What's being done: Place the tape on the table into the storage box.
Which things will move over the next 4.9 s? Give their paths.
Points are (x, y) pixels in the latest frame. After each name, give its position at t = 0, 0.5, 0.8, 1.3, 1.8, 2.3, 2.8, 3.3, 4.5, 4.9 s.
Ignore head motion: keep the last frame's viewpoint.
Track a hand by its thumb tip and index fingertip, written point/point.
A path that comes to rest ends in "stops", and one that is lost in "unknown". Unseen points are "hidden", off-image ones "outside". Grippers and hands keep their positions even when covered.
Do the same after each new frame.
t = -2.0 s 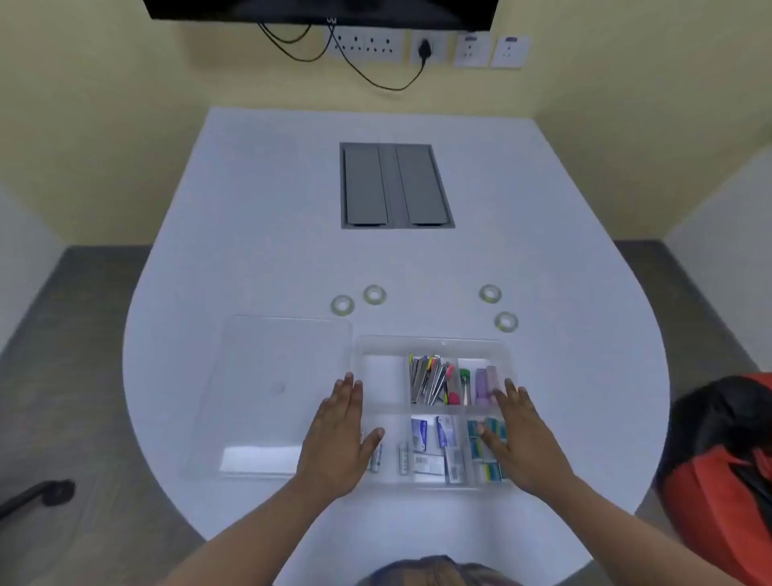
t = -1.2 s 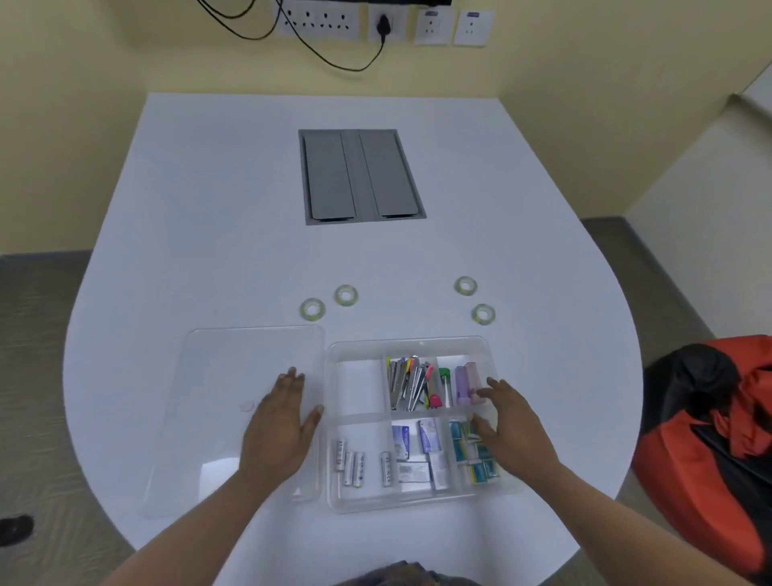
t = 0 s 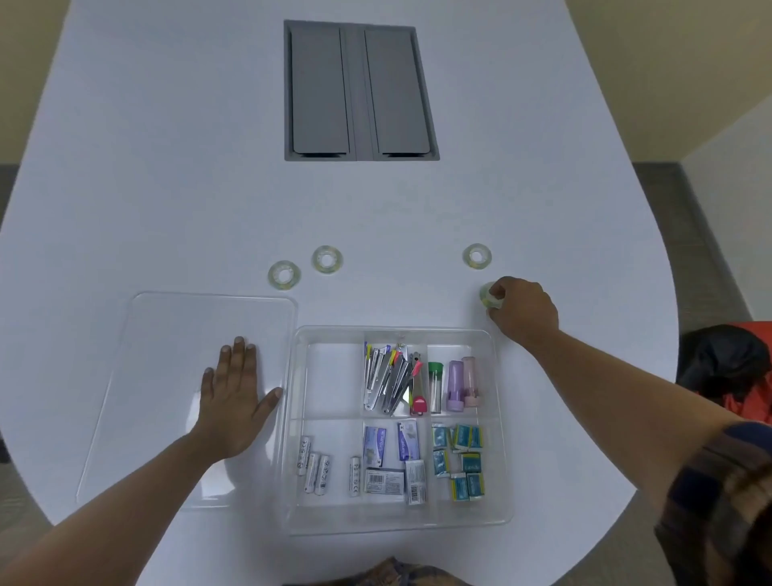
clear tape roll: (491, 295) (473, 278) (371, 342) (325, 375) stops
clear tape roll: (478, 255) (478, 255) (478, 255) (478, 255) (478, 255) (472, 257) (475, 272) (384, 307) (345, 374) (345, 374)
left hand: (279, 389)/(244, 347) (277, 386)/(244, 346) (277, 387)/(247, 344) (276, 387)/(247, 346) (277, 386)/(248, 346) (277, 386)/(245, 348) (277, 386)/(246, 347) (276, 385)/(245, 347) (279, 385)/(247, 342) (268, 329)/(256, 303)
right hand: (492, 310)/(493, 297) (472, 291)/(472, 280) (378, 364)/(371, 348) (366, 388)/(346, 394) (356, 345)/(345, 344) (468, 282)/(468, 244) (485, 284)/(473, 259) (379, 332)/(375, 287) (377, 351)/(371, 328) (386, 358)/(383, 320)

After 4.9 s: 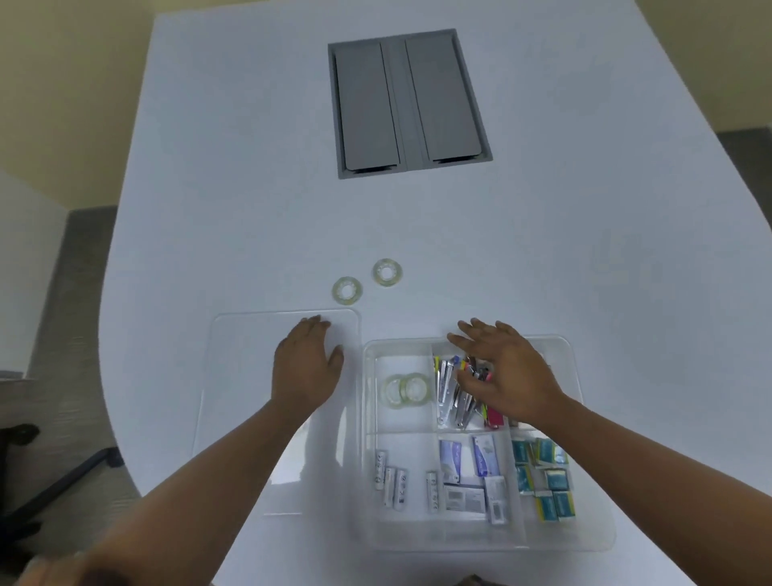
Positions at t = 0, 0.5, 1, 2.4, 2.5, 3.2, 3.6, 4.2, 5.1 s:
clear tape roll: (347, 290) (350, 288) (385, 330) (389, 370) stops
clear tape roll: (387, 272) (387, 272) (387, 272) (387, 272) (395, 277) (405, 299) (414, 372) stops
left hand: (338, 345)/(324, 321) (356, 303)/(345, 285) (396, 351)/(385, 341) (393, 300)/(380, 254) (393, 299)/(386, 258) (414, 317)/(396, 285) (420, 390)/(405, 355) (401, 370)/(392, 346) (341, 414)/(316, 376)
right hand: (458, 371)/(451, 332) (460, 369)/(450, 336) (461, 369)/(452, 335) (469, 375)/(452, 335) (470, 375)/(453, 334) (470, 377)/(453, 334) (471, 378)/(453, 334) (470, 377)/(453, 334) (415, 397)/(409, 367)

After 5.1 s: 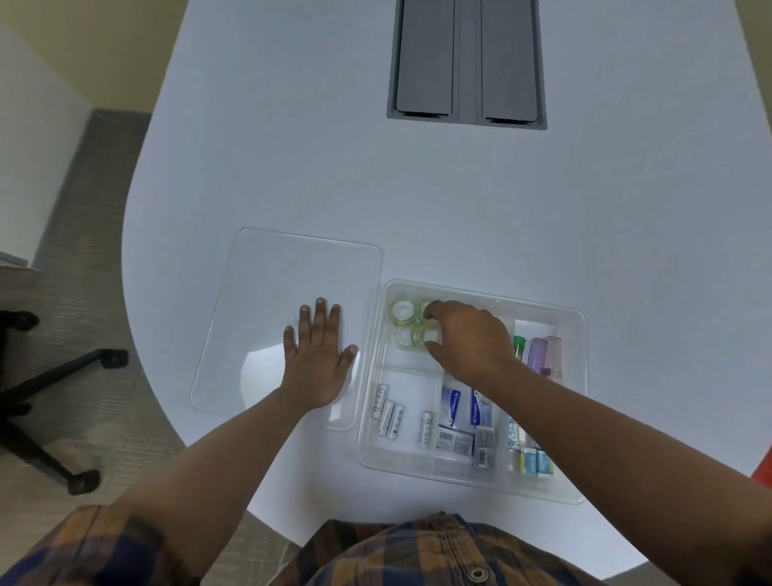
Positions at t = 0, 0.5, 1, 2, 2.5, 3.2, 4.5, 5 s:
clear tape roll: (428, 315) (423, 315) (418, 336) (421, 358) (421, 358) hidden (415, 352) (413, 346)
right hand: (427, 339)/(426, 311) (425, 330)/(429, 322) (418, 350)/(434, 347) (427, 343)/(422, 336) (418, 326)/(406, 318) (409, 339)/(411, 333) (444, 346)/(429, 347) (426, 338)/(431, 340)

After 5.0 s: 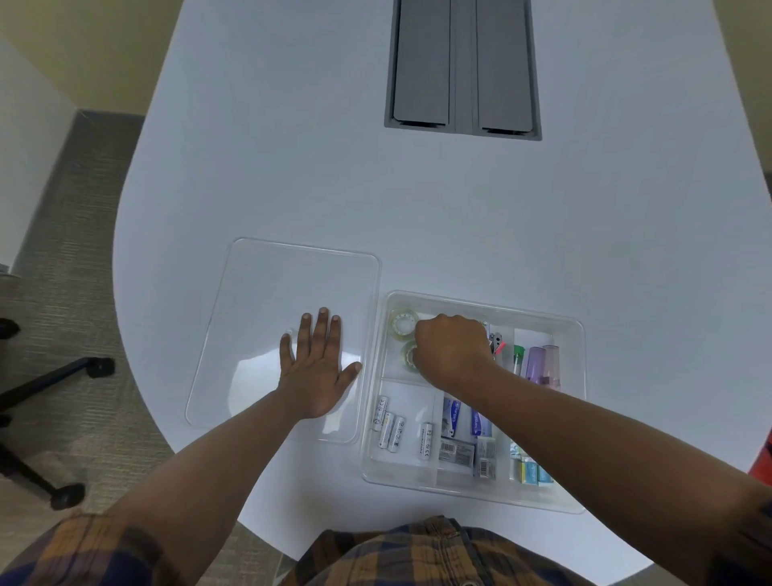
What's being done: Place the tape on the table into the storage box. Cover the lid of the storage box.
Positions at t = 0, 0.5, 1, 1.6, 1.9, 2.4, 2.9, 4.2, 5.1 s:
clear plastic lid: (288, 335) (288, 335) (288, 335) (288, 335) (252, 308) (216, 292) (337, 325) (488, 393) (473, 392)
left hand: (357, 359)/(330, 315) (349, 372)/(329, 335) (303, 466)/(306, 445) (282, 458)/(298, 453) (277, 397)/(279, 389) outside (56, 264)/(107, 265) (385, 399)/(377, 369) (380, 395)/(370, 371)
right hand: (427, 348)/(431, 351) (437, 393)/(433, 369) (420, 430)/(442, 365) (421, 430)/(437, 365) (420, 433)/(436, 367) (415, 406)/(428, 353) (482, 327)/(472, 309) (607, 426)/(612, 401) (579, 418)/(583, 398)

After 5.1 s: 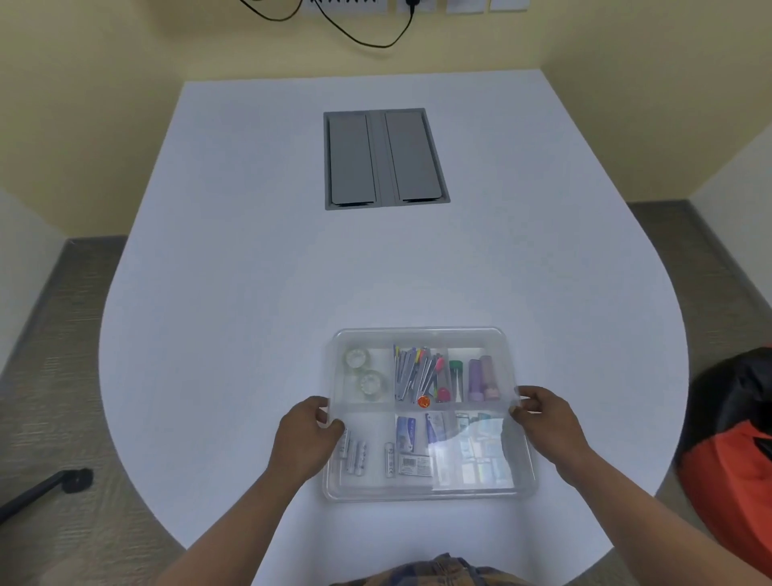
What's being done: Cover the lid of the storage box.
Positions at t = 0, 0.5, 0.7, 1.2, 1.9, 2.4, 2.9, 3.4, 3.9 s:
left hand: (338, 418)/(329, 401) (335, 332)/(330, 364) (337, 318)/(328, 352) (343, 316)/(326, 343) (322, 339)/(321, 373) (314, 435)/(336, 464) (309, 435)/(329, 483) (386, 433)/(357, 383) (387, 436)/(356, 384)
right hand: (511, 408)/(514, 392) (509, 331)/(508, 360) (505, 320)/(505, 349) (498, 317)/(493, 348) (509, 347)/(503, 387) (534, 436)/(520, 481) (540, 439)/(516, 474) (465, 434)/(487, 387) (454, 439)/(479, 391)

